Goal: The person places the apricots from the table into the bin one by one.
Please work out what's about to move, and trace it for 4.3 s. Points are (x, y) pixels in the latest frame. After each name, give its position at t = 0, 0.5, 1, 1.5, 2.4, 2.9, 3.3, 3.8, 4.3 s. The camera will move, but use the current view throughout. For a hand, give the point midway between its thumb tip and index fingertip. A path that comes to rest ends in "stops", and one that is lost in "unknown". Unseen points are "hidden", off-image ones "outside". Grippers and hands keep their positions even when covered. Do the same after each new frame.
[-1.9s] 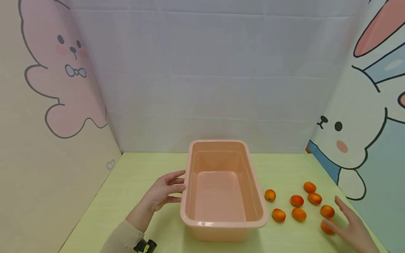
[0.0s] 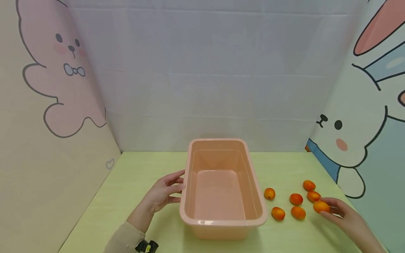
orange apricot: (321, 207) (292, 184) (267, 151) (243, 132) (202, 141) (200, 154) (201, 161) (210, 170) (210, 170)
right hand: (317, 204) (289, 182) (266, 150) (241, 132) (200, 141) (199, 154) (199, 161) (199, 162) (203, 142)

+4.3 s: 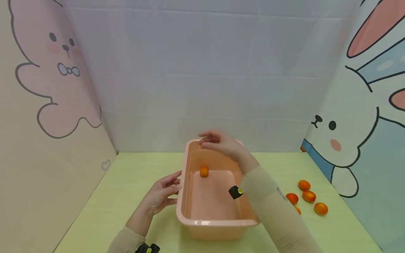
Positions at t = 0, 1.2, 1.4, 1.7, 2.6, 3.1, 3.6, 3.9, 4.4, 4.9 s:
orange apricot: (321, 209) (321, 209) (321, 209) (321, 209) (321, 209) (321, 208) (324, 206) (321, 199) (302, 175) (272, 150)
right hand: (200, 142) (276, 180) (291, 187) (309, 193) (322, 200) (320, 203) (321, 203) (319, 196) (299, 173) (270, 150)

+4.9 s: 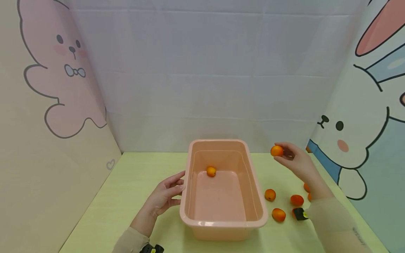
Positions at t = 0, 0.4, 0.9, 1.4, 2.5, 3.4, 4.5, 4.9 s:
orange apricot: (277, 151) (257, 135) (233, 131) (210, 139) (200, 163) (220, 188) stops
right hand: (274, 150) (255, 136) (230, 132) (207, 140) (197, 165) (198, 177) (214, 144) (235, 143)

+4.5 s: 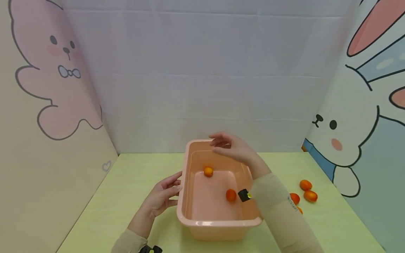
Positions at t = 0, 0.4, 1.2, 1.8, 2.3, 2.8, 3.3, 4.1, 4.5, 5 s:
red-orange apricot: (310, 196) (310, 196) (310, 196) (310, 196) (310, 196) (310, 196) (310, 195) (317, 193) (310, 181) (293, 163)
right hand: (210, 144) (231, 142) (268, 172) (298, 190) (314, 190) (313, 190) (311, 192) (316, 190) (309, 178) (291, 161)

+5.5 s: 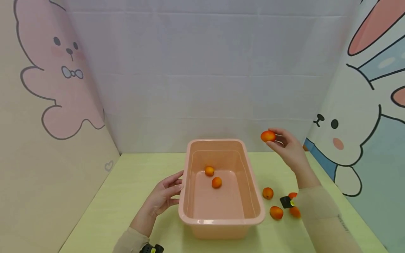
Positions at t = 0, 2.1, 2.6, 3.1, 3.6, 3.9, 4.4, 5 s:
red-orange apricot: (268, 136) hidden hidden (203, 182) stops

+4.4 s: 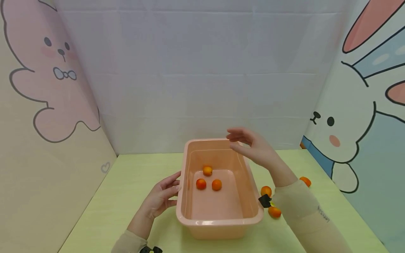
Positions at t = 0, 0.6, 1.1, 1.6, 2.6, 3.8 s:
right hand: (227, 139) (264, 157) (284, 169) (301, 173) (304, 180) (308, 177)

